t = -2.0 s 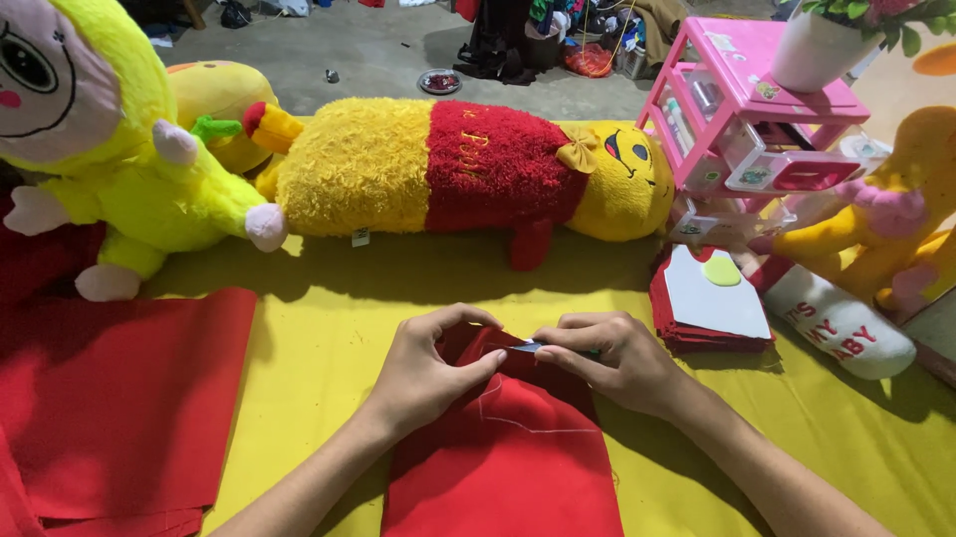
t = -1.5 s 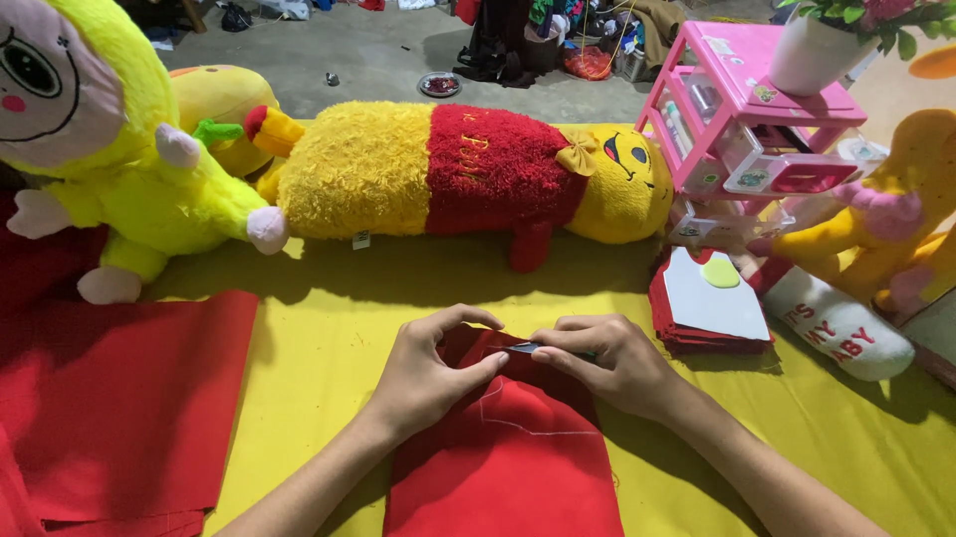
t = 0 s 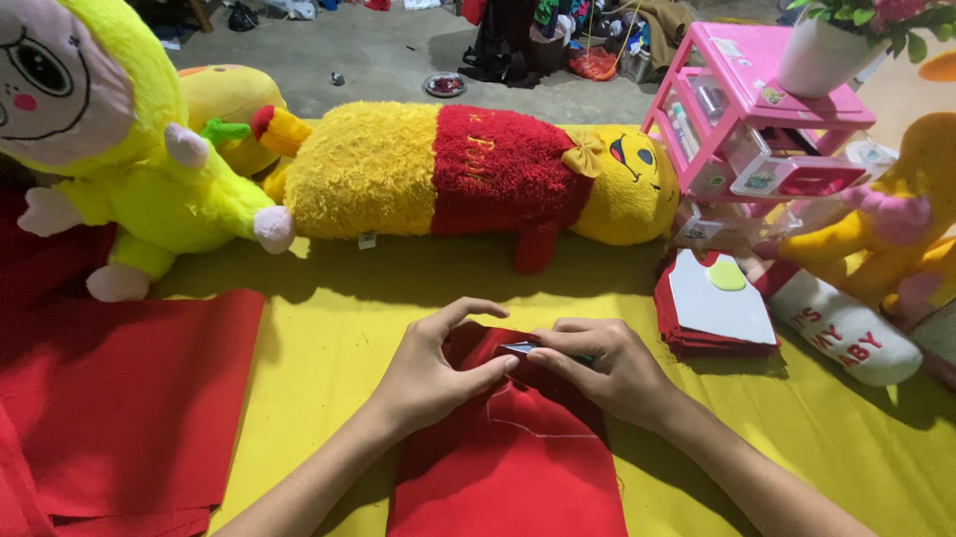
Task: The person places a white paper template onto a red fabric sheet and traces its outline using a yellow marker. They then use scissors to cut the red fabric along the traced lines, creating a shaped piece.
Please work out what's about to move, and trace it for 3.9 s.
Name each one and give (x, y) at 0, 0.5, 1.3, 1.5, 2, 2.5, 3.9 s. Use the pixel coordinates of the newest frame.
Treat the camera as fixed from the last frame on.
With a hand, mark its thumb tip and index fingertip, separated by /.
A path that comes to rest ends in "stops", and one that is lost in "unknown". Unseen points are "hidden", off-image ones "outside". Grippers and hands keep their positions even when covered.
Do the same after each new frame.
red fabric sheet with traced outline: (508, 447) (508, 444) (508, 447) (508, 447) (509, 445) (491, 422) (471, 432)
small thread snip scissors: (538, 351) (540, 351) (538, 352) (538, 346) (557, 355) (588, 321) (565, 341)
left hand: (507, 370)/(511, 322) (499, 366)/(508, 309) (499, 367)/(508, 310) (499, 365)/(503, 305) (511, 374)/(502, 276) (466, 337)/(465, 251) (470, 344)/(505, 342)
right hand: (539, 353)/(515, 338) (540, 354)/(523, 355) (536, 352)/(523, 361) (542, 349)/(521, 341) (531, 362)/(527, 348) (559, 352)/(556, 341) (553, 351)/(534, 335)

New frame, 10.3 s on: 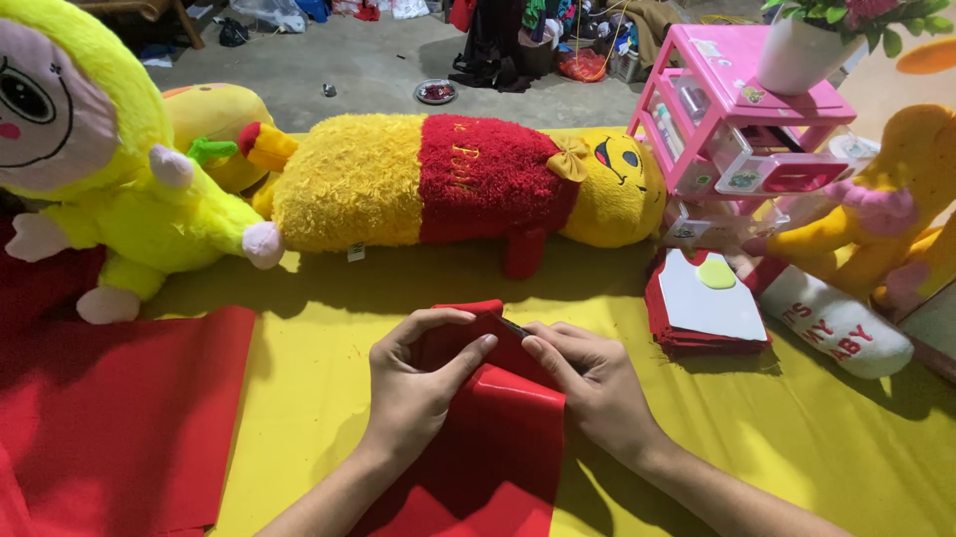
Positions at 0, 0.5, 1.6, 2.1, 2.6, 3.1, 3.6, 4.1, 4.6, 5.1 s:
red fabric sheet with traced outline: (481, 442) (479, 441) (480, 446) (479, 439) (451, 444) (453, 451) (474, 441) (483, 434) stops
small thread snip scissors: (526, 334) (526, 333) (521, 333) (539, 318) (540, 355) (531, 368) (528, 341) stops
left hand: (491, 341)/(476, 321) (490, 341)/(475, 321) (493, 344)/(480, 323) (495, 342)/(478, 319) (491, 370)/(489, 338) (496, 395)/(498, 347) (500, 359)/(490, 321) stops
right hand: (530, 345)/(512, 339) (529, 346)/(511, 337) (526, 345)/(505, 333) (542, 331)/(524, 314) (545, 354)/(582, 390) (543, 369)/(571, 410) (533, 349)/(506, 353) (534, 349)/(510, 343) (533, 350)/(512, 322) (529, 351)/(507, 330)

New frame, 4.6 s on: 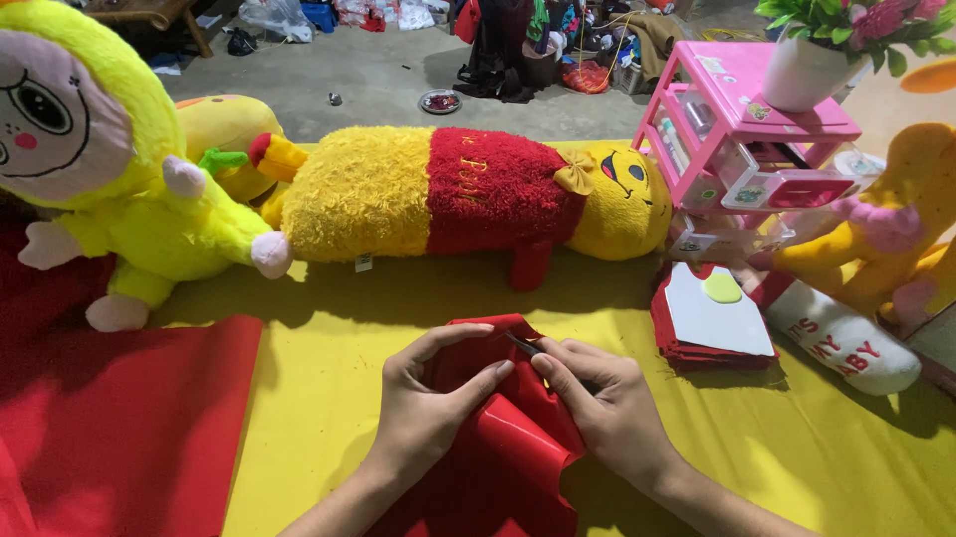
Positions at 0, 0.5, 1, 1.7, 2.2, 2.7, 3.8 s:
red fabric sheet with traced outline: (491, 446) (489, 449) (482, 453) (456, 471) stops
small thread snip scissors: (532, 351) (531, 350) (531, 347) (538, 388) stops
left hand: (509, 369)/(494, 331) (510, 368)/(492, 331) (507, 369)/(495, 330) (506, 411)/(518, 370) stops
right hand: (541, 362)/(519, 333) (537, 363)/(514, 342) (535, 359)/(511, 369) (542, 382)/(589, 416) (541, 383)/(596, 412) (542, 385)/(583, 419) (537, 386)/(587, 416)

